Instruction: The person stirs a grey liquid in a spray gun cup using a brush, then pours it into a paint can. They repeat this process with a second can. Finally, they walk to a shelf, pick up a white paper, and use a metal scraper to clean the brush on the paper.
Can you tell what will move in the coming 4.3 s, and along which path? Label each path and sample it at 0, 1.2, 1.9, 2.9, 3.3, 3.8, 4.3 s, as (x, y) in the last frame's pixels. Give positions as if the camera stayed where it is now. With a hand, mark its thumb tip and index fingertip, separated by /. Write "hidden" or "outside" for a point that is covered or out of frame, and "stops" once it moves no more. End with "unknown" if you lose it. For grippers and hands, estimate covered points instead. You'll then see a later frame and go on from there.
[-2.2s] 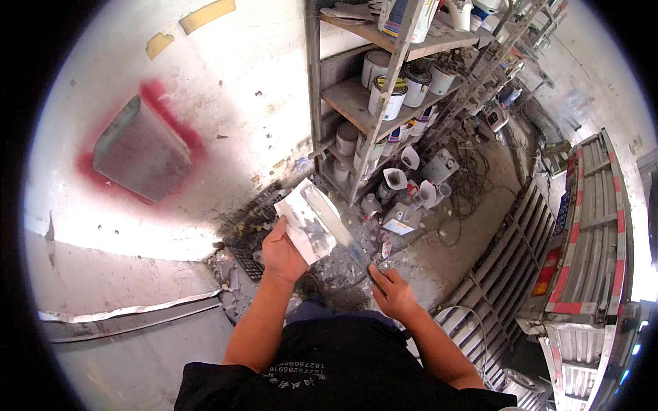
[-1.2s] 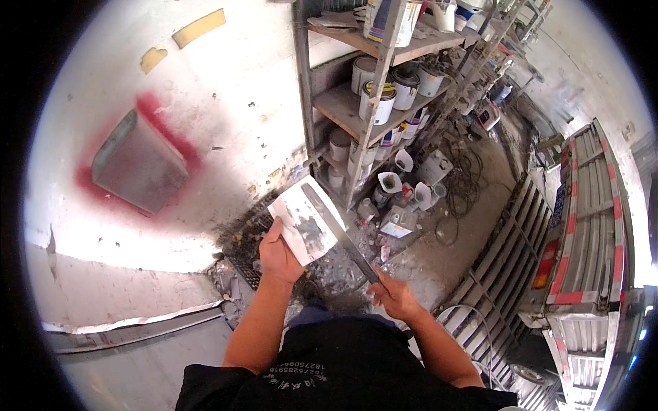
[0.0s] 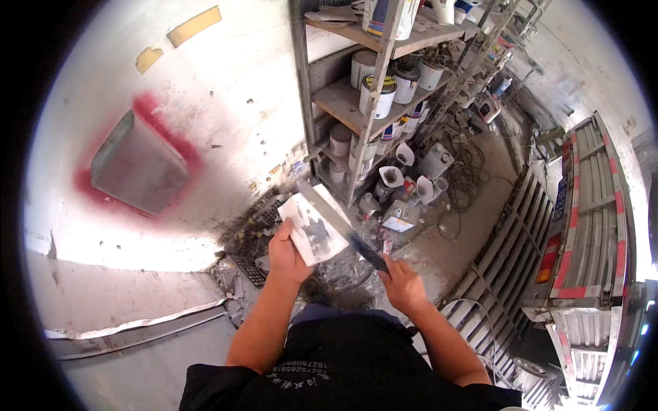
long flat metal scraper: (345, 229) (398, 260) (442, 324) (468, 244) (424, 250) (396, 212) (395, 211)
left hand: (289, 219)/(306, 207) (236, 217)/(273, 215) (388, 244)/(381, 250) (468, 251)/(467, 257) (427, 241)/(423, 245) (406, 235)/(396, 235) (401, 228)/(391, 224)
right hand: (386, 277)/(390, 259) (406, 302)/(412, 295) (433, 346)/(430, 347) (470, 257)/(469, 254) (468, 280)/(467, 280) (454, 309)/(454, 311) (454, 311)/(454, 313)

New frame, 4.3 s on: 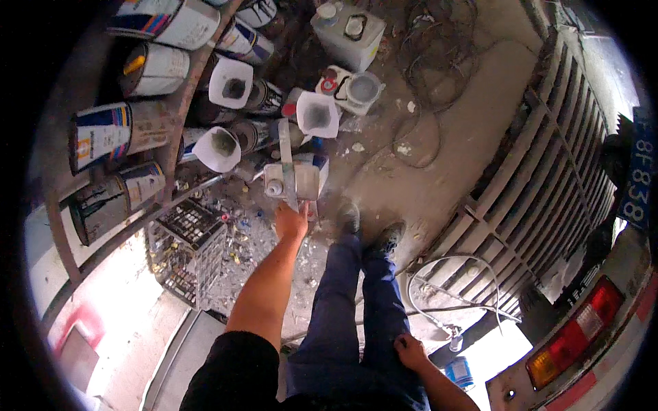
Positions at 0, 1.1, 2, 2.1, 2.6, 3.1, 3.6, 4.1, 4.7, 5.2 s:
left hand: (302, 203)/(284, 201) (367, 225)/(376, 208) unknown
right hand: (395, 344)/(399, 340) (491, 198)/(488, 188) unknown

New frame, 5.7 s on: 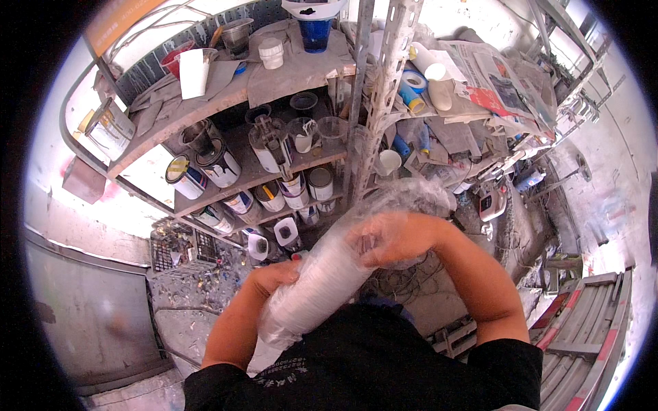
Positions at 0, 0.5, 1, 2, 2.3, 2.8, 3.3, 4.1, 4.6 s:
plastic sleeve of stacked cups: (340, 258) (343, 242) (396, 185) (467, 44) hidden hidden hidden hidden hidden
empty clear plastic cup: hidden hidden (533, 211) (447, 220) (381, 261) (303, 303) (281, 316) (284, 332) (282, 335)
left hand: (293, 276)/(325, 269) (293, 272)/(326, 260) (371, 220)/(379, 192) (445, 228)/(421, 206) (392, 279)/(371, 251) (305, 319)/(304, 303) (283, 330)/(277, 306) (288, 335)/(286, 325) (286, 340)/(282, 326)
right hand: (362, 262)/(351, 249) (386, 224)/(375, 207) (560, 203)/(555, 197) (464, 224)/(463, 219) (392, 261)/(389, 256) (310, 302)/(312, 297) (322, 304)/(322, 303) (332, 290)/(333, 291) (337, 290)/(338, 291)

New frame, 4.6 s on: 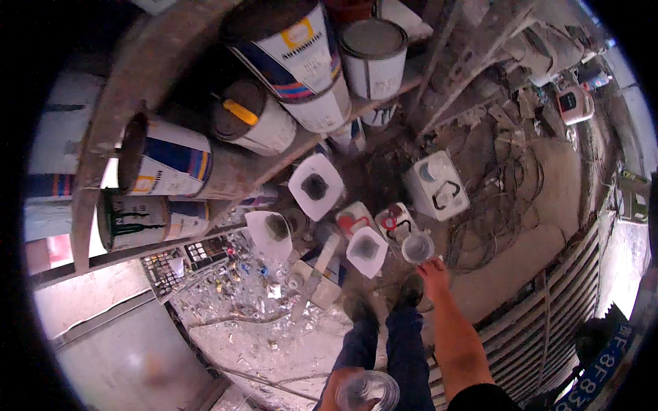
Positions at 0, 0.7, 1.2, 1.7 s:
empty clear plastic cup: (366, 394) (363, 394) (346, 395) (355, 386)
plastic cup with grey residue: (417, 248) (450, 105) (376, 26) (378, 19)
right hand: (426, 260)/(426, 260) (480, 145)/(476, 146) (408, 30)/(403, 35) (434, 119)/(423, 123)

